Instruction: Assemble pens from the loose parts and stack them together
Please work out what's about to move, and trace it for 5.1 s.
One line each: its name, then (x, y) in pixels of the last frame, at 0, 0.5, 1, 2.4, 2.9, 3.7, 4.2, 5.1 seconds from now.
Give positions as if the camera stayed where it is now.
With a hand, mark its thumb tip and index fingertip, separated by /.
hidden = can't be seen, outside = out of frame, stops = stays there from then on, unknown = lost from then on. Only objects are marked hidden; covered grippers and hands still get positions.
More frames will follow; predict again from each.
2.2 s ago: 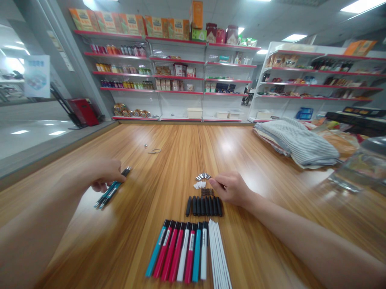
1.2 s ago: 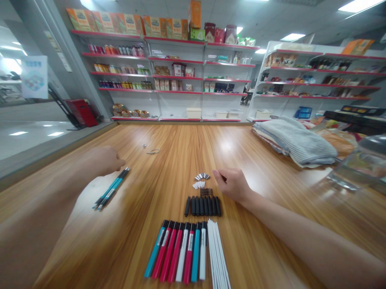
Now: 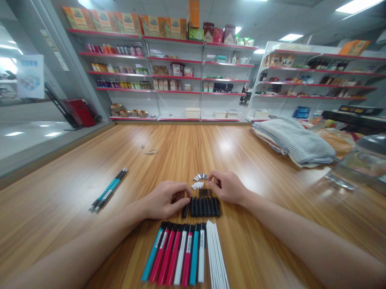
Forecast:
teal pen barrel: (154, 252) (154, 252) (154, 252) (149, 252) (135, 252) (183, 175) (192, 183) (179, 173)
left hand: (188, 201)/(189, 200) (187, 202)/(187, 202) (188, 202)/(186, 202) (164, 222)/(150, 223) (154, 228)/(140, 231) (180, 174)/(179, 174) (188, 186)/(192, 183) (181, 177)/(183, 176)
right hand: (212, 183)/(210, 183) (212, 187)/(211, 187) (212, 187)/(211, 187) (210, 186)/(223, 191) (210, 186)/(222, 191) (205, 183)/(206, 174) (205, 186)/(204, 185) (218, 190)/(212, 194)

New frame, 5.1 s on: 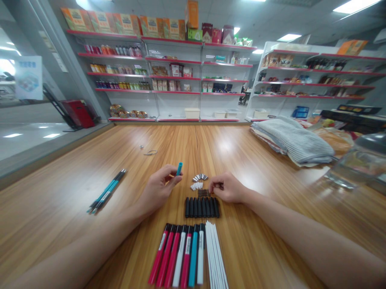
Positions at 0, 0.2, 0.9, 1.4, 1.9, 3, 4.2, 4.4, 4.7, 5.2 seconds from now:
teal pen barrel: (177, 173) (177, 174) (181, 176) (185, 179) stops
white ink refill: (221, 256) (221, 256) (221, 256) (221, 256) (221, 256) (220, 255) (207, 177) (203, 180) (203, 184) (216, 178)
left hand: (180, 178)/(182, 177) (180, 177)/(181, 175) (183, 180)/(186, 178) (185, 183)/(188, 181) (185, 184)/(189, 183) (185, 184)/(189, 183) (181, 183)/(187, 182) (182, 184)/(187, 183) (185, 188)/(190, 186) (181, 185)/(189, 183)
right hand: (217, 190)/(211, 194) (217, 190)/(211, 193) (217, 191)/(211, 193) (218, 192)/(211, 193) (216, 192)/(210, 193) (216, 240)/(235, 221) (216, 177)/(212, 180) (210, 181)/(207, 183) (207, 186)/(206, 188) (209, 187)/(216, 188)

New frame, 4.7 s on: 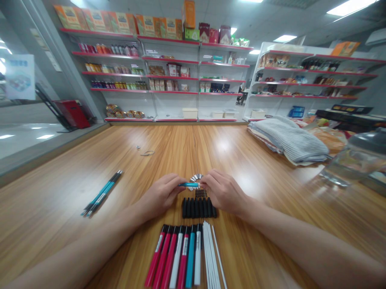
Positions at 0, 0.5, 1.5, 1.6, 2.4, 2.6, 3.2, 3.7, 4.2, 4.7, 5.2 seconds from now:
teal pen barrel: (184, 185) (182, 182) (184, 188) (184, 188) (187, 189) (186, 189) (183, 189) (189, 194) stops
white ink refill: (200, 184) (214, 178) (212, 183) (212, 183) (206, 200) (206, 199) (208, 196) (206, 198) (203, 195) hidden hidden
left hand: (183, 188)/(188, 187) (178, 186)/(187, 183) (184, 190)/(190, 188) (185, 190)/(190, 188) (189, 192)/(192, 192) (190, 192)/(192, 191) (190, 195)/(198, 185) (189, 196)/(192, 194) (189, 196)/(192, 194) (189, 198)/(191, 197) (188, 195)/(190, 196)
right hand: (204, 186)/(204, 188) (207, 187)/(214, 188) (209, 189)/(210, 189) (209, 189)/(211, 189) (198, 197)/(197, 192) (201, 194)/(198, 191) (201, 191)/(200, 188) (203, 193)/(197, 190) (201, 200)/(198, 190) (201, 195)/(199, 194) (201, 194)/(197, 192)

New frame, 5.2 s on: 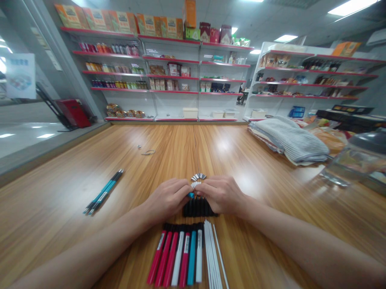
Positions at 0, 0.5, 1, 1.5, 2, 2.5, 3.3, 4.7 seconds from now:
white ink refill: hidden hidden (196, 180) (195, 185) (195, 184) (196, 187) (196, 185) (189, 184)
left hand: (189, 194)/(191, 195) (193, 194)/(193, 190) (192, 194)/(187, 194) (191, 193)/(189, 192) (191, 192)/(186, 193) (191, 193)/(185, 193) (189, 189)/(186, 191) (185, 187)/(182, 190)
right hand: (202, 193)/(198, 191) (201, 193)/(197, 189) (206, 190)/(195, 183) (203, 190)/(195, 186) (203, 188)/(201, 191) (204, 186)/(207, 191) (203, 184)/(207, 189) (208, 183)/(203, 184)

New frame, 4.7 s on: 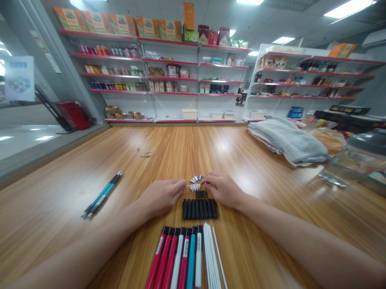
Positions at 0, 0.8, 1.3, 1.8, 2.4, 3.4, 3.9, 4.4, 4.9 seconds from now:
small metal spring: (206, 193) (207, 193) (203, 183) (201, 184) (196, 187) hidden hidden hidden hidden
black pen grip section: (215, 210) (215, 210) (215, 210) (215, 210) (215, 210) (229, 208) (261, 212) (259, 216) (213, 173)
right hand: (207, 185)/(202, 186) (214, 191)/(211, 192) (209, 183)/(208, 185) (208, 185)/(207, 185) (200, 188)/(202, 188) (224, 205)/(217, 199) (246, 205)/(255, 195) (258, 210)/(245, 204) (211, 178)/(212, 170)

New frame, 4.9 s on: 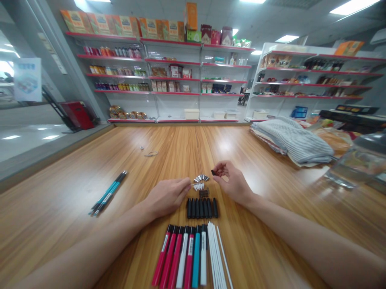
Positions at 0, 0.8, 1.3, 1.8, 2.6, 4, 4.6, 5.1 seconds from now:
black pen grip section: (216, 173) (212, 181) (205, 188) stops
left hand: (190, 187)/(187, 191) (190, 188)/(188, 191) (195, 193)/(192, 192) (196, 195)/(198, 187) (196, 195)/(197, 188) (197, 195)/(194, 186) (197, 193)/(189, 191) (196, 193)/(189, 191)
right hand: (214, 178)/(215, 170) (213, 183)/(210, 177) (208, 190)/(203, 185) (209, 195)/(202, 189) (209, 192)/(203, 186) (208, 195)/(200, 188) stops

